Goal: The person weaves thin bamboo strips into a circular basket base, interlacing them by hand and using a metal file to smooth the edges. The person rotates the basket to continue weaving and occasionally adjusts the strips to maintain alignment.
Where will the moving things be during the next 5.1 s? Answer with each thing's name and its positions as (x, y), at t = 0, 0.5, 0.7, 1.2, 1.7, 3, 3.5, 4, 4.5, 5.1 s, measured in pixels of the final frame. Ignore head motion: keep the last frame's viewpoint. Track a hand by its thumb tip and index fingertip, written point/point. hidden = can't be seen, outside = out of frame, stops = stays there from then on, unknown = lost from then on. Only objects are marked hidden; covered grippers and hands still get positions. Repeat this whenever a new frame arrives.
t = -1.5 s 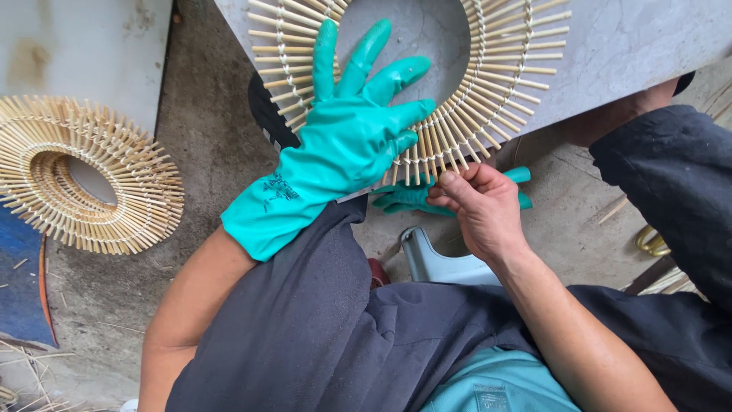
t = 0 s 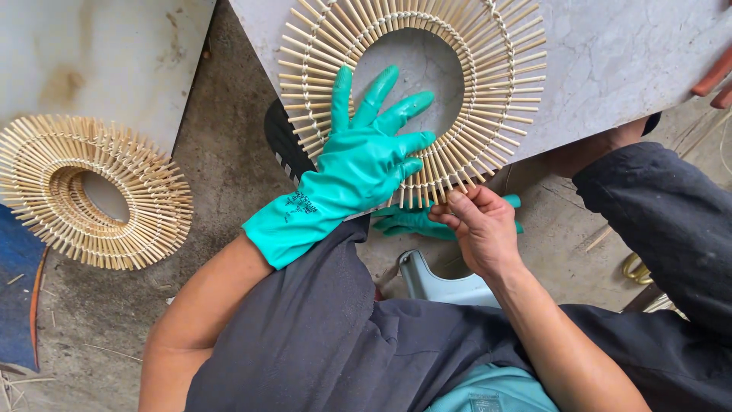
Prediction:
left hand: (415, 166)/(427, 142) (416, 165)/(429, 142) (416, 165)/(429, 141) (416, 165)/(425, 143) (412, 176)/(414, 151) (411, 170)/(432, 142) (404, 167)/(426, 141) (399, 171)/(423, 144) (407, 176)/(434, 147) (378, 157)/(379, 126)
right hand: (455, 195)/(449, 195) (456, 196)/(450, 194) (447, 202)/(443, 199) (451, 198)/(443, 192) (465, 191)/(457, 191) (451, 202)/(448, 202) (448, 203)/(443, 203) (448, 201)/(443, 199) (473, 205)/(462, 203) (682, 58)/(700, 35)

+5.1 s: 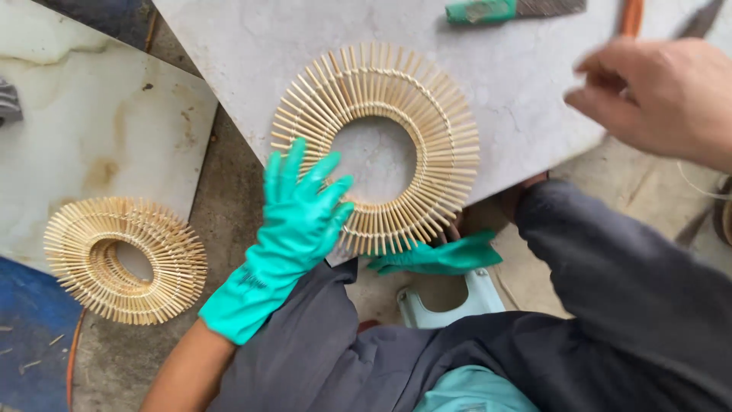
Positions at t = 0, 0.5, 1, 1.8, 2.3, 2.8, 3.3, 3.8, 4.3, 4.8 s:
woven bamboo ring: (375, 151) (371, 151) (379, 161) (391, 149) (398, 153) (400, 152) (399, 151) (399, 153) (398, 154) (412, 155)
metal file with green handle: (515, 8) (558, 59) (546, 26) (465, 63) (462, 66) (484, 49) (476, 58) (469, 29) stops
left hand: (348, 207)/(347, 182) (318, 154)/(265, 99) (372, 152)/(323, 65) (371, 131)/(332, 58) (383, 130)/(355, 56) (379, 133)/(343, 56) (382, 131)/(346, 54) (385, 132)/(360, 52) (389, 134)/(361, 50) (397, 141)/(377, 58)
right hand: (576, 111)/(590, 91) (543, 41)/(566, 49) (549, 31)/(547, 7) (444, 106)/(448, 54) (443, 108)/(441, 59) (454, 93)/(464, 33) (452, 105)/(462, 39) (435, 124)/(429, 49) (435, 126)/(427, 52) (391, 75)/(391, 60)

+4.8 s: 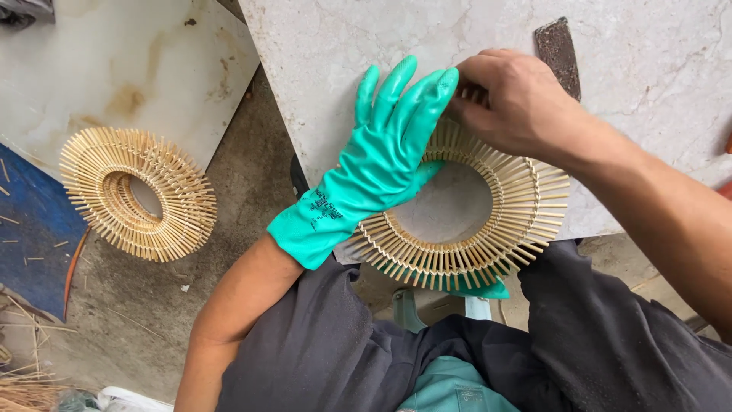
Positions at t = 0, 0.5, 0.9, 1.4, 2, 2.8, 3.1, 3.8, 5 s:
woven bamboo ring: (452, 192) (451, 194) (452, 190) (451, 187) (448, 189) (455, 166) (456, 166) (455, 167) (463, 169)
left hand: (438, 166)/(446, 81) (437, 165)/(433, 75) (436, 166)/(434, 74) (439, 165)/(443, 77) (442, 169)/(428, 73) (481, 229)/(504, 146) (481, 229)/(502, 146) (483, 227)/(503, 145) (472, 233)/(483, 143)
right hand: (455, 99)/(460, 79) (445, 95)/(451, 80) (476, 82)/(472, 71) (484, 84)/(482, 73) (482, 93)/(480, 84) (518, 63)/(521, 63) (517, 59)/(517, 58) (510, 60)/(509, 58) (545, 70)/(541, 73)

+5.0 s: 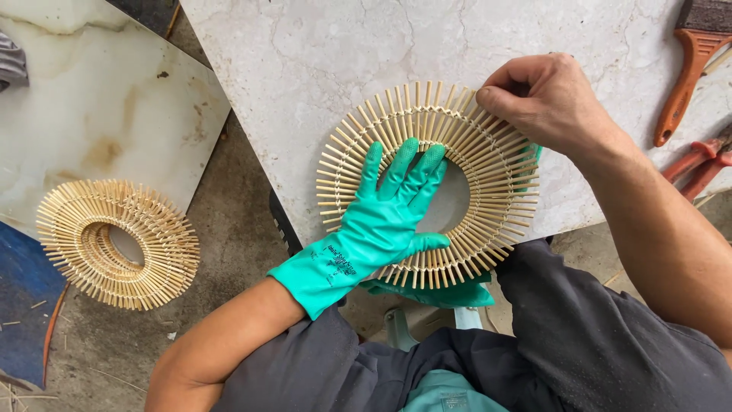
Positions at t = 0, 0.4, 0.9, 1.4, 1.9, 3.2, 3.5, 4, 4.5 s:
left hand: (445, 245)/(442, 161) (446, 244)/(440, 159) (445, 244)/(442, 160) (418, 241)/(413, 167) (450, 251)/(453, 175) (455, 242)/(459, 164) (456, 241)/(459, 163) (450, 243)/(454, 166) (440, 246)/(428, 165)
right hand: (485, 93)/(483, 95) (480, 91)/(479, 90) (476, 86)/(478, 87) (505, 99)/(506, 98) (465, 88)/(466, 84) (466, 88)/(466, 82) (464, 88)/(464, 82) (464, 88)/(465, 88) (464, 94)/(466, 88)

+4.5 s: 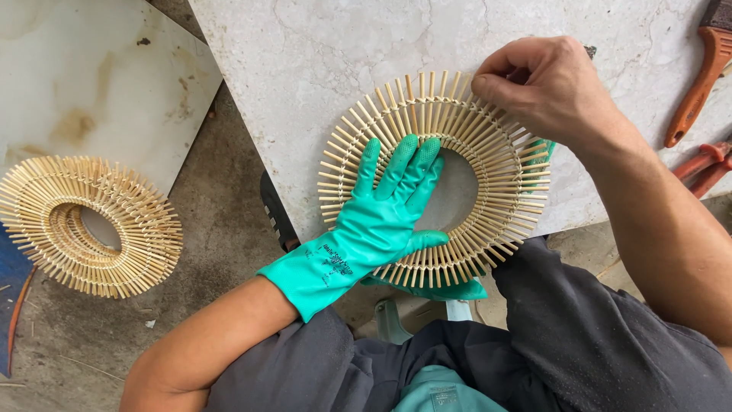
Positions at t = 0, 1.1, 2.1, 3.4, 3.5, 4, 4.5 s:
woven bamboo ring: (432, 182) (430, 181) (432, 182) (415, 183) (404, 182) stops
left hand: (444, 242)/(437, 158) (438, 242)/(429, 157) (436, 243)/(427, 155) (447, 226)/(443, 145) (452, 217)/(434, 135) stops
right hand: (481, 84)/(482, 78) (510, 83)/(508, 82) (487, 82)/(486, 81) (494, 99)/(495, 102) (489, 105)/(490, 108) (496, 118)/(498, 118) (487, 104)/(487, 104)

